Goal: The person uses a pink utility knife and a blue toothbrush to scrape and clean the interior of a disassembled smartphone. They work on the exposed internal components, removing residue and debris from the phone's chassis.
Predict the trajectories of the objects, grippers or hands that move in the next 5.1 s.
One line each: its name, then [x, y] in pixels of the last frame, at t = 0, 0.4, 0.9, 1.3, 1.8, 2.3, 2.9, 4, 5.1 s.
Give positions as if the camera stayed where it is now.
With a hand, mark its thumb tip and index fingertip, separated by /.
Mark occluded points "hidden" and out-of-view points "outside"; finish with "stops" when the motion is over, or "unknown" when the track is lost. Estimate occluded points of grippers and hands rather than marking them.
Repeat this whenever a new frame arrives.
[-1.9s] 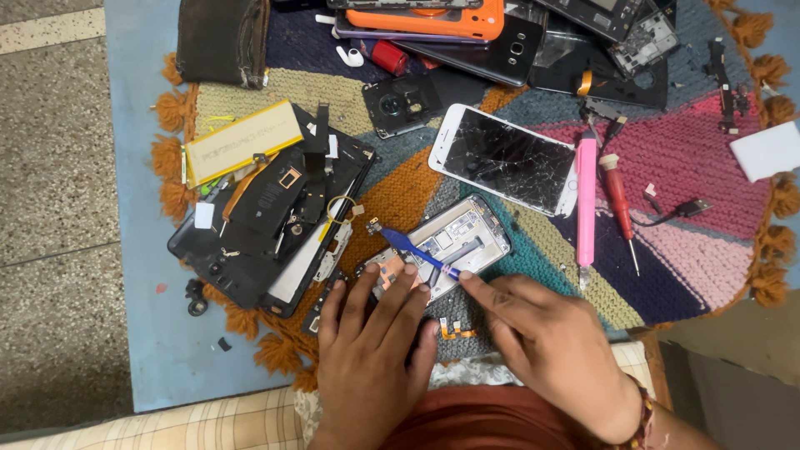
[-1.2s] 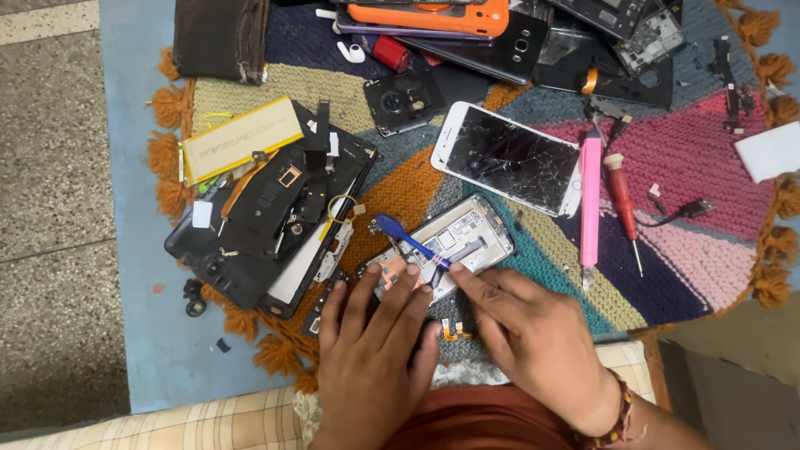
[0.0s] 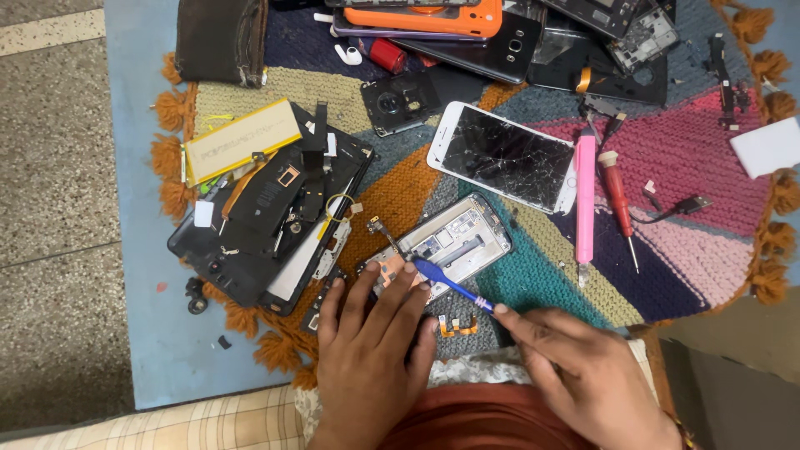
blue and pink toothbrush: [488, 306] [473, 295] [482, 297] [473, 296] [476, 296] [488, 283] [499, 277] [499, 271] [497, 270]
left hand: [430, 322]/[419, 289] [427, 322]/[419, 288] [429, 321]/[421, 288] [429, 320]/[419, 287] [430, 320]/[420, 287] [430, 319]/[420, 287] [429, 320]/[421, 287] [429, 322]/[421, 289] [443, 367]/[419, 290]
right hand: [525, 352]/[500, 310] [512, 335]/[487, 300] [524, 337]/[496, 302] [516, 341]/[490, 303] [517, 338]/[490, 302] [526, 326]/[502, 292] [540, 323]/[517, 283] [536, 317]/[509, 283] [536, 312]/[510, 283]

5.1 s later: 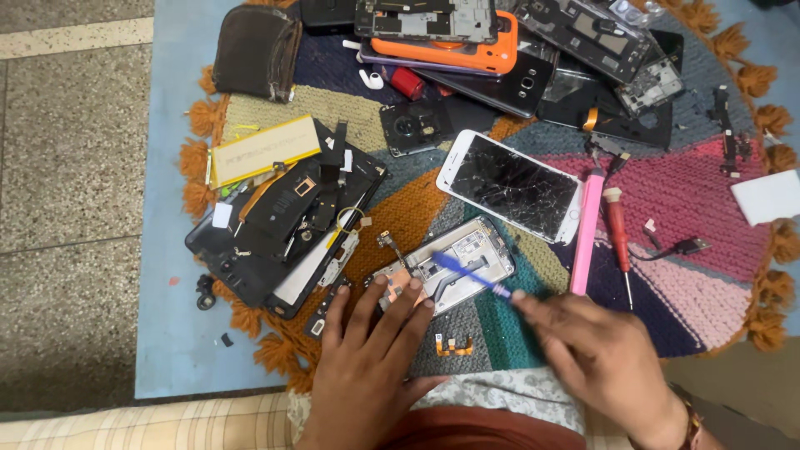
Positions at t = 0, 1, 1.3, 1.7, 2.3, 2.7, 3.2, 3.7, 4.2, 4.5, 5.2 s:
blue and pink toothbrush: [504, 291] [488, 308] [493, 308] [518, 283] [520, 284] [512, 300] [548, 273] [613, 237] [580, 249] [634, 227] [634, 227]
right hand: [539, 336]/[515, 305] [531, 344]/[508, 312] [533, 346]/[510, 312] [545, 334]/[527, 298] [545, 332]/[531, 294] [543, 339]/[525, 304] [560, 317]/[559, 280] [604, 287]/[625, 246] [590, 341]/[586, 304] [559, 442]/[528, 409] [519, 402]/[508, 360]

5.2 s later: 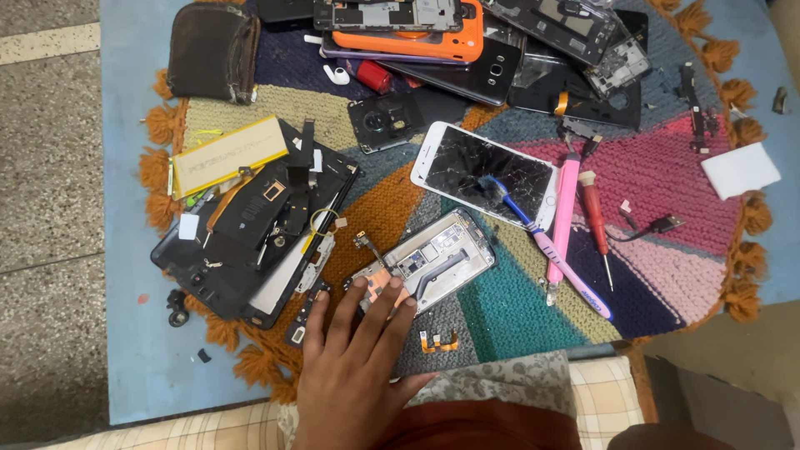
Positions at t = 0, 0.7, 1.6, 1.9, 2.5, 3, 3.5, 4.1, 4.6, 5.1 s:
pink utility knife: [562, 222] [562, 222] [574, 220] [589, 225] [662, 273] [590, 316] [550, 318] [528, 327] stops
left hand: [432, 381]/[408, 304] [433, 376]/[408, 302] [436, 375]/[410, 303] [439, 377]/[411, 302] [447, 380]/[409, 301] [449, 378]/[408, 293] [451, 381]/[409, 293] stops
right hand: [505, 395]/[492, 353] [482, 407]/[468, 362] [571, 255]/[586, 228] [608, 257]/[612, 224] [626, 301]/[632, 279] [540, 301]/[552, 284] [507, 300]/[523, 281] [485, 319]/[502, 297] stops

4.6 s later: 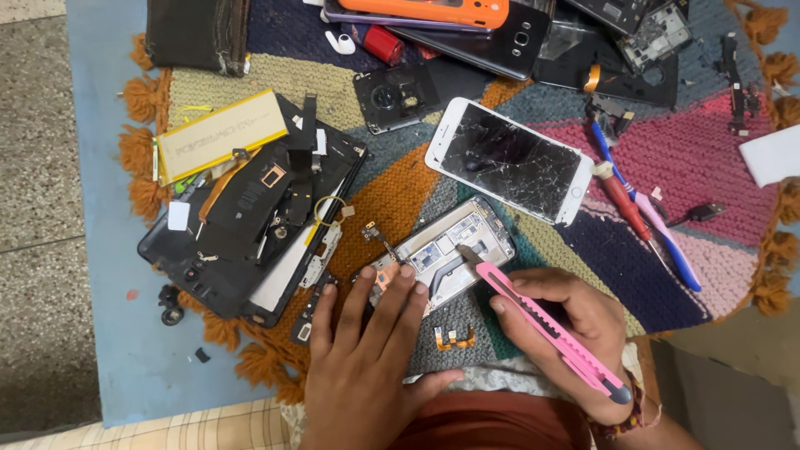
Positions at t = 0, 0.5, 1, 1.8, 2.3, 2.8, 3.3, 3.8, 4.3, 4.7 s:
pink utility knife: [548, 328] [548, 327] [552, 327] [568, 293] [562, 297] [560, 299] [556, 299] [556, 302] [551, 306] [547, 306]
left hand: [461, 377]/[419, 292] [464, 377]/[418, 290] [487, 381]/[448, 290] [487, 382]/[446, 282] stops
right hand: [498, 309]/[516, 290] [498, 310]/[519, 290] [499, 309]/[518, 289] [510, 279]/[527, 265] [506, 274]/[526, 265] [503, 276]/[523, 268] [500, 280]/[518, 270] [498, 281]/[516, 269] [495, 285]/[510, 273] [491, 287]/[504, 275]

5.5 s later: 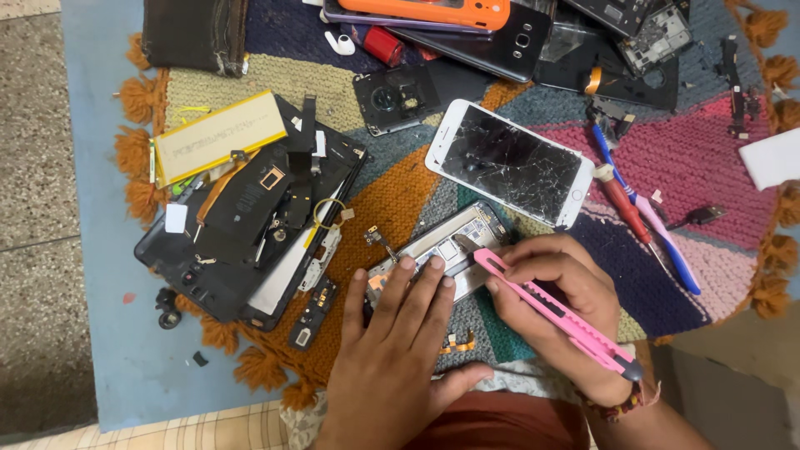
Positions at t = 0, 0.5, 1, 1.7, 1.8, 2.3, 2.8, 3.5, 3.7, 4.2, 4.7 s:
pink utility knife: [554, 311] [570, 303] [569, 325] [573, 333] [571, 330] stops
left hand: [487, 378]/[445, 284] [456, 340]/[445, 292] [422, 307]/[404, 279] [494, 346]/[438, 253] [495, 347]/[439, 253] [489, 343]/[439, 255] stops
right hand: [490, 288]/[507, 274] [515, 277]/[520, 257] [509, 298]/[512, 267] [513, 318]/[517, 298] [512, 313]/[519, 295] [513, 312]/[518, 299] [512, 311]/[520, 301] stops

